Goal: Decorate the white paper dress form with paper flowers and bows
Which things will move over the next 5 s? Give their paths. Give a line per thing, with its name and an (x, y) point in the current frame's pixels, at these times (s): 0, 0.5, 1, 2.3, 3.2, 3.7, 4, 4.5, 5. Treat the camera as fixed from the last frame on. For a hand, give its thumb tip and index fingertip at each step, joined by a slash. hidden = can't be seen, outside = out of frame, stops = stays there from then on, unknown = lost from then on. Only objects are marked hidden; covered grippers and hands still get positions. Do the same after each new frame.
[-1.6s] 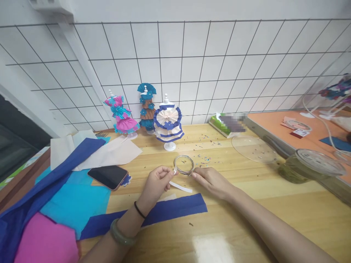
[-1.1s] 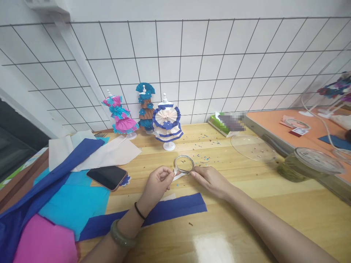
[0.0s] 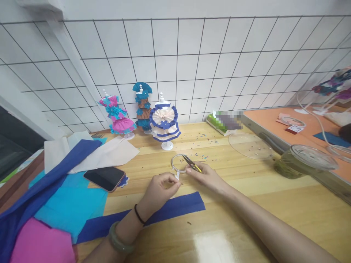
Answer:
thin roll of double-sided tape: (180, 163) (183, 165) (183, 165) (182, 165) (185, 169) stops
yellow and black thread snips: (192, 164) (193, 163) (192, 165) (207, 152) (213, 151) (213, 150) (194, 169) (191, 177) (191, 179)
left hand: (181, 183)/(181, 187) (185, 199)/(190, 207) (182, 183)/(181, 178) (174, 177)/(174, 166) (177, 183)/(181, 171) (173, 178)/(174, 164) (177, 185)/(178, 166) (175, 186)/(179, 166) (177, 179)/(177, 167)
right hand: (188, 167)/(188, 172) (185, 173)/(187, 171) (184, 175)/(187, 172) (200, 159)/(200, 152) (197, 159)/(205, 157) (202, 155)/(207, 157) (185, 176)/(189, 178) (187, 180)/(183, 179) (187, 179)/(183, 180)

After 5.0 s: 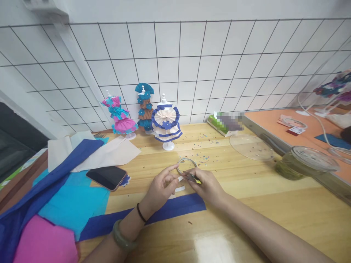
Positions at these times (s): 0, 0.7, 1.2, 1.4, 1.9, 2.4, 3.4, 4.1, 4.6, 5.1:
yellow and black thread snips: (192, 178) (193, 182) (199, 169) (197, 168) (195, 172) (191, 172) (195, 169) (199, 164) (193, 165) hidden
left hand: (178, 178)/(179, 167) (185, 186)/(181, 168) (178, 182)/(180, 167) (178, 182)/(180, 169) (176, 180)/(180, 182) (179, 182)/(184, 184) (174, 176)/(170, 169) (189, 188)/(187, 182) (188, 188)/(186, 177) (184, 185)/(182, 173)
right hand: (188, 179)/(184, 179) (189, 182)/(185, 183) (193, 172)/(194, 175) (188, 176)/(193, 177) (184, 182)/(189, 180) (182, 182)/(188, 182) (185, 182)/(195, 181) (187, 176)/(196, 175) (187, 170)/(190, 176) (193, 175)/(198, 187)

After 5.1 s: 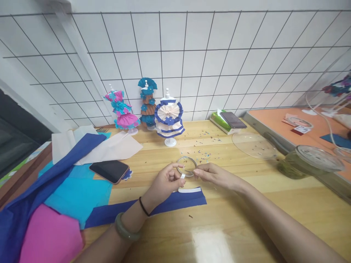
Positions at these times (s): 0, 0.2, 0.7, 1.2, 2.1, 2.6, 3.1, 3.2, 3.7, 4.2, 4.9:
yellow and black thread snips: hidden hidden hidden hidden (223, 151) (232, 155) stops
left hand: (186, 180)/(184, 169) (188, 184)/(187, 172) (189, 185)/(188, 173) (188, 184)/(184, 169) (175, 170)/(176, 162) (182, 176)/(184, 172) (183, 179)/(186, 173) (184, 180)/(188, 173) (183, 181)/(188, 172) (185, 181)/(190, 174) (185, 178)/(189, 171)
right hand: (195, 171)/(200, 182) (194, 173)/(198, 184) (193, 174)/(204, 183) (194, 174)/(204, 182) (224, 153)/(227, 156) (195, 164)/(187, 164) (189, 178)/(182, 172) (189, 179)/(183, 172) (191, 174)/(186, 171) (190, 174)/(185, 172) (187, 171)/(189, 173)

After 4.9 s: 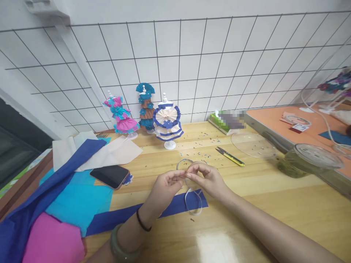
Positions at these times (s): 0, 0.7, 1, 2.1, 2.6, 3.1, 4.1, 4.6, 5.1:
left hand: (185, 181)/(188, 174) (186, 180)/(186, 170) (187, 181)/(187, 171) (187, 180)/(182, 167) (185, 177)/(181, 165) (188, 181)/(182, 166) (171, 165)/(169, 156) (149, 102)/(149, 96) (165, 89)/(168, 91)
right hand: (187, 174)/(189, 176) (187, 176)/(185, 177) (186, 179)/(187, 179) (185, 183)/(195, 180) (185, 184)/(194, 182) (184, 185)/(190, 185) (193, 162)/(190, 167) (178, 114)/(174, 101) (172, 116)/(171, 101)

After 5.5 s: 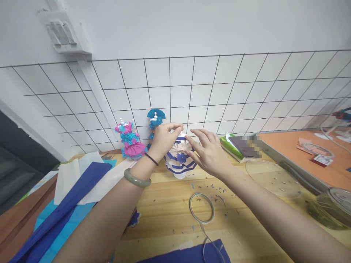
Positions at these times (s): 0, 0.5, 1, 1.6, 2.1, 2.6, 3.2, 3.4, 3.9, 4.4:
black smartphone: (110, 208) (110, 208) (110, 208) (110, 208) (110, 208) (110, 208) (110, 208) (110, 208) (110, 208) (120, 211)
left hand: (183, 128)/(185, 126) (183, 128)/(185, 126) (181, 127)/(184, 125) (183, 134)/(185, 124) (183, 137)/(187, 125) (183, 137)/(187, 125) (183, 133)/(186, 125) (174, 128)/(177, 122) (132, 224)/(133, 226) (121, 239)/(135, 210)
right hand: (188, 152)/(186, 138) (186, 150)/(183, 138) (184, 148)/(183, 142) (191, 143)/(182, 137) (191, 142)/(182, 138) (187, 136)/(183, 136) (188, 134)/(183, 134) (195, 134)/(191, 130) (222, 187)/(217, 184) (167, 237)/(161, 230)

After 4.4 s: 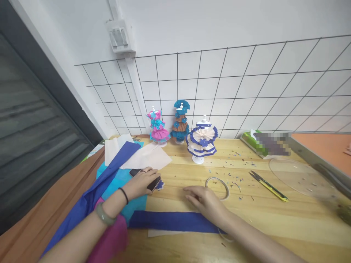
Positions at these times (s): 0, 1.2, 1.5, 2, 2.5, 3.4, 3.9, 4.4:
left hand: (151, 193)/(162, 177) (148, 193)/(156, 179) stops
right hand: (188, 195)/(183, 191) (166, 184)/(165, 187) (167, 184)/(164, 186) (165, 183)/(165, 187) (167, 183)/(166, 187) (166, 183)/(168, 186) (164, 188)/(166, 190) (165, 187)/(167, 191)

